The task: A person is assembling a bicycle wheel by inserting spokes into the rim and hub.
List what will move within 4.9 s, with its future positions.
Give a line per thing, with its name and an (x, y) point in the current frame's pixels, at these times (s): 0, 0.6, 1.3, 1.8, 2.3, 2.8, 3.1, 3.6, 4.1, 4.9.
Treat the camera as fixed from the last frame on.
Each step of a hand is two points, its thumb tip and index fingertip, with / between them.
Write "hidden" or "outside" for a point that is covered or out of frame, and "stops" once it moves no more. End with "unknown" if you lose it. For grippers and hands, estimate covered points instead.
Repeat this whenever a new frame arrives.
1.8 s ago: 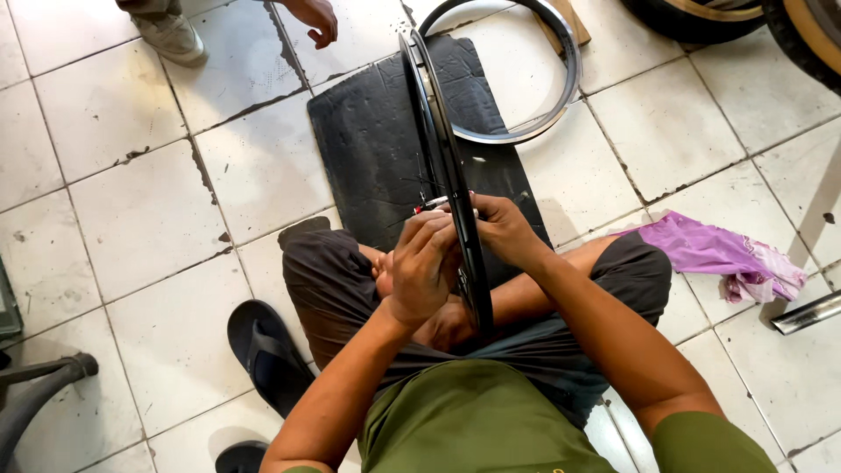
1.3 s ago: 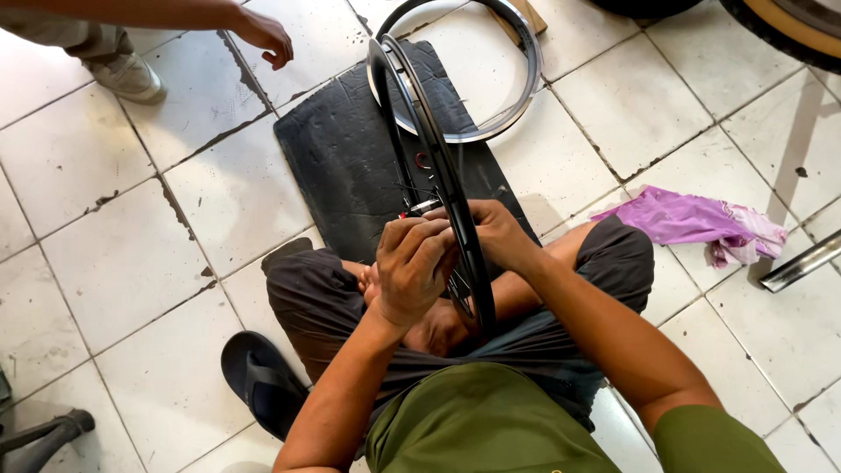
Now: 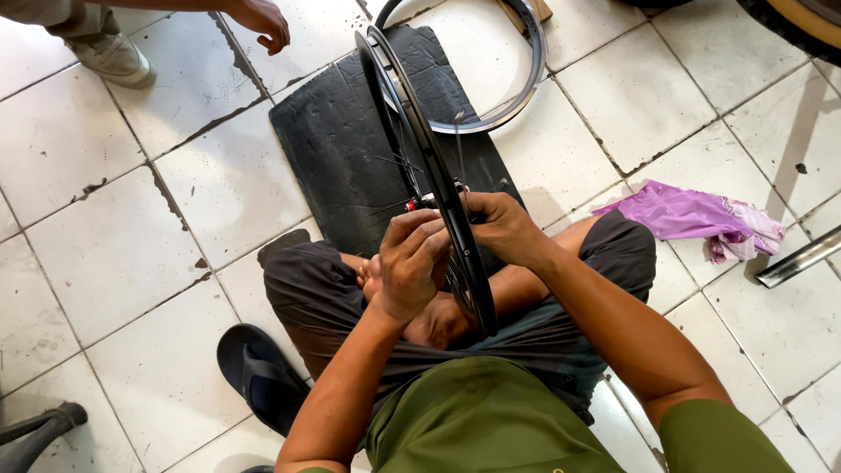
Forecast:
long metal spoke tool with bent end: (461, 160) (462, 144) hidden hidden (552, 208) (530, 218) (533, 219) (539, 215) (539, 215) (541, 205)
left hand: (450, 236)/(461, 231) (464, 234)/(468, 221) (464, 231)/(470, 222) (449, 204)/(460, 197) (457, 202)/(451, 206) (449, 206)/(440, 210) (456, 207)/(460, 193) (455, 210)/(457, 206) (452, 210)/(451, 209) (464, 211)/(471, 214)
right hand: (440, 227)/(447, 231) (444, 222)/(450, 226) (473, 210)/(468, 212) (479, 278)/(479, 269) (480, 279)/(484, 274) (469, 286)/(473, 276) (480, 286)/(481, 274) (483, 285)/(482, 276) stops

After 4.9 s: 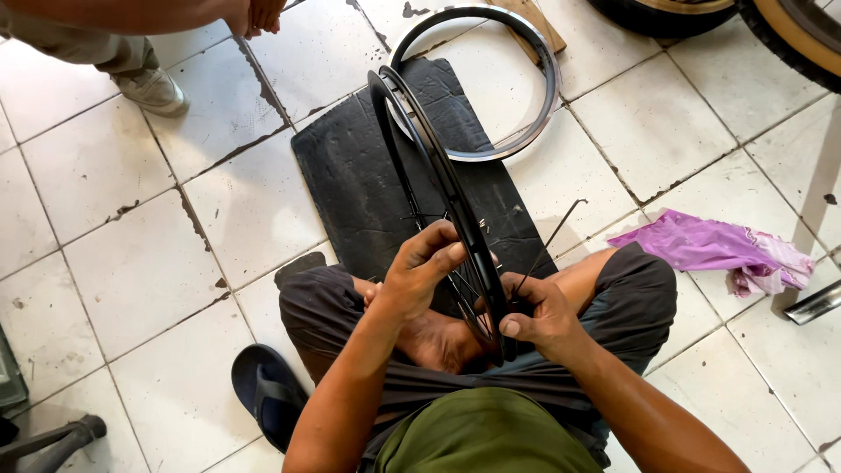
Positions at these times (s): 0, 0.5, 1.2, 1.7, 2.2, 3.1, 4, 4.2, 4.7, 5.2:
long metal spoke tool with bent end: (548, 243) (607, 220) (701, 183) (697, 280) (670, 223) (557, 235) (526, 253) (506, 251) (664, 247) (563, 287)
left hand: (471, 249)/(479, 251) (459, 245)/(464, 247) (459, 244)/(457, 237) (465, 250)/(464, 244) (464, 249)/(463, 247) (461, 251)/(469, 244) (462, 251)/(462, 250) (461, 249)/(463, 250) (462, 251)/(459, 237) (455, 252)/(457, 248)
right hand: (495, 324)/(491, 308) (524, 263)/(512, 271) (604, 222)/(594, 214) (536, 262)/(518, 250) (487, 242)/(472, 227) (457, 240)/(444, 233) (467, 239)/(451, 234) (460, 242)/(445, 236) (484, 241)/(470, 229) (474, 245)/(458, 236)

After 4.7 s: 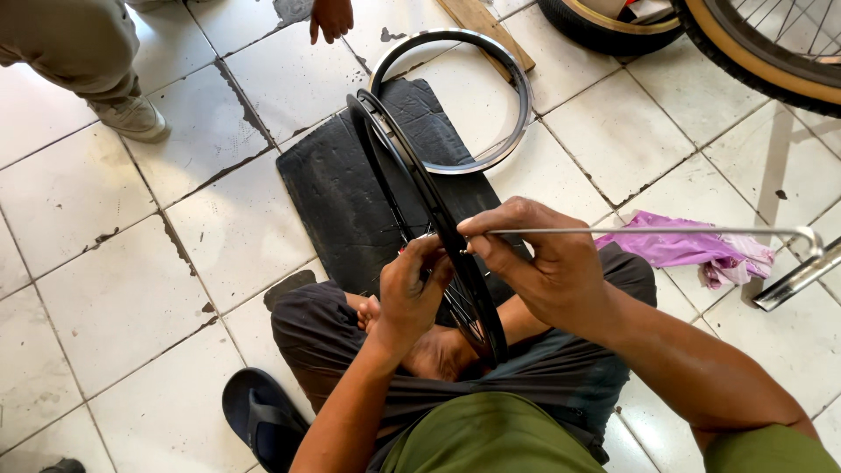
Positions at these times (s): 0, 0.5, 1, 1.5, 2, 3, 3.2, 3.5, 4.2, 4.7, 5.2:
long metal spoke tool with bent end: (637, 231) (552, 275) (533, 270) (543, 250) (566, 250) (606, 251) (590, 248) (624, 257) (646, 156) (615, 184) (479, 253)
left hand: (453, 254)/(450, 241) (446, 256)/(448, 252) (447, 256)/(450, 257) (447, 253)/(446, 246) (452, 252)/(449, 252) (453, 252)/(451, 255) (453, 256)/(449, 253) (451, 255)/(447, 250) (471, 248)/(473, 233) (474, 237)/(483, 260) (461, 234)/(465, 259)
right hand: (477, 237)/(464, 227) (468, 242)/(453, 234) (462, 243)/(449, 237) (461, 241)/(448, 233) (457, 246)/(447, 234) (456, 246)/(450, 237) (453, 245)/(447, 237) (460, 248)/(450, 239) (525, 203)/(518, 200) (542, 207)/(534, 199) (501, 264)/(504, 261)

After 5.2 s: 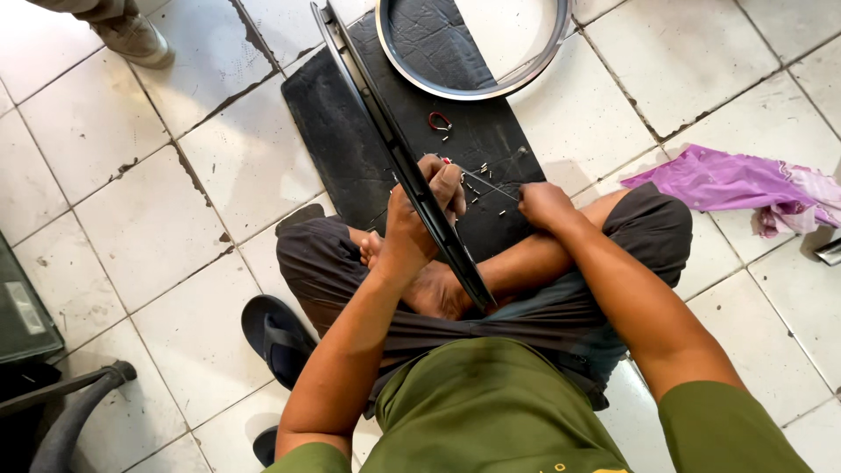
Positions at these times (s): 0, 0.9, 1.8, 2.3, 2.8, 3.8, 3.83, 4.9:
black bicycle wheel rim with hub and spokes: (403, 158) (411, 154) (428, 154) (425, 160) (415, 169) (402, 169) stops
left hand: (452, 163)/(456, 192) (456, 160)/(468, 167) (442, 183)/(439, 186) (420, 160)/(429, 152) (417, 165)/(358, 84) (415, 69)/(440, 66) (413, 69)/(440, 66) (388, 87)/(432, 83)
right hand: (520, 203)/(524, 200) (472, 163)/(470, 151) (472, 200)/(473, 199) (469, 140)/(452, 135) (441, 172)/(427, 160) (430, 168)/(412, 175) (430, 171)/(411, 173) (423, 182)/(405, 186)

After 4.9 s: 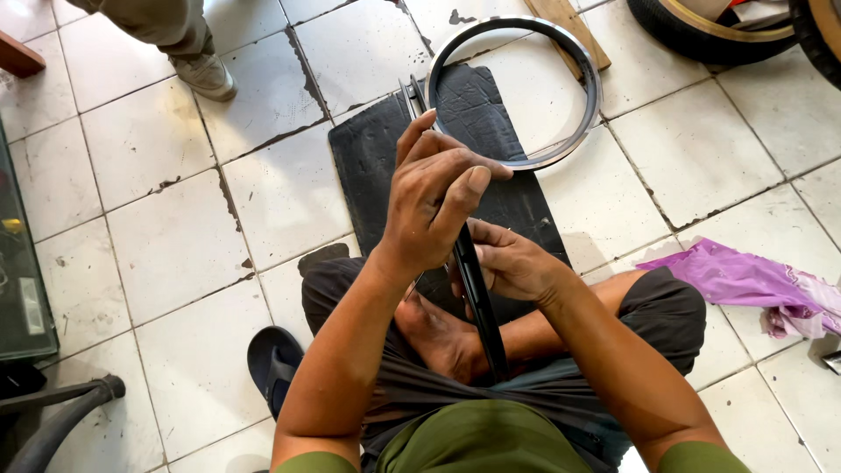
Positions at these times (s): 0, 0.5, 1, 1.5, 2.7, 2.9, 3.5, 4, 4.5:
black bicycle wheel rim with hub and spokes: (457, 234) (456, 232) (458, 236) (458, 237) (462, 226) (457, 222) (467, 226) (470, 235) (473, 227)
long metal spoke tool with bent end: hidden hidden hidden hidden hidden (527, 260) (520, 254) (577, 246) (734, 222)
left hand: (479, 171)/(511, 171) (476, 172)/(510, 171) (479, 169)/(512, 172) (475, 169)/(511, 165) (473, 254)/(465, 249) (465, 253)/(477, 243) (481, 253)/(478, 240) (476, 246)/(490, 247) (485, 247)/(490, 242)
right hand: (471, 247)/(453, 248) (471, 246)/(456, 251) (473, 247)/(456, 247) (476, 248)/(462, 250) (513, 226)/(510, 207) (535, 253)/(540, 250) (536, 270)/(537, 265) (589, 262)/(577, 253) (603, 254)/(606, 242)

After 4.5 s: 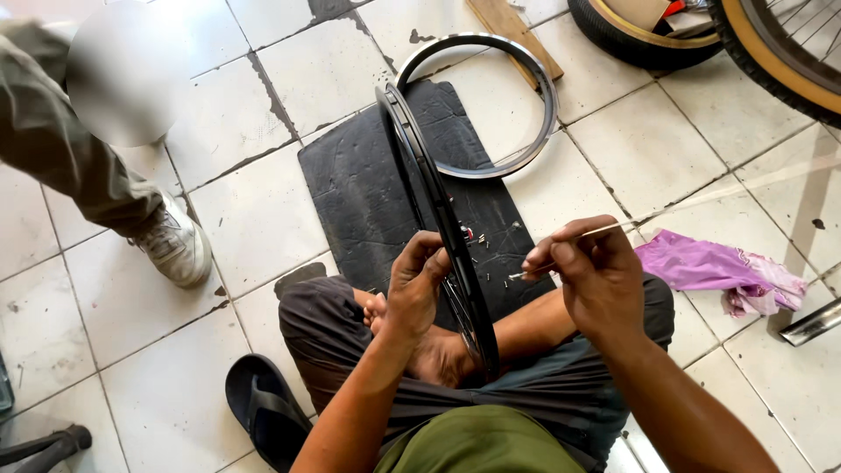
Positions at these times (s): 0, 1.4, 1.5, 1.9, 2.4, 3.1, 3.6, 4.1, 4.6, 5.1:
long metal spoke tool with bent end: (670, 208) (587, 228) (582, 239) (600, 237) (595, 226) (585, 270) (585, 248) (590, 246) (605, 245) (608, 227)
right hand: (561, 247)/(562, 236) (467, 235)/(460, 226) (462, 237)/(456, 227) (453, 241)/(451, 230) (460, 240)/(460, 231) (462, 238)/(457, 230) (453, 237)/(452, 228) stops

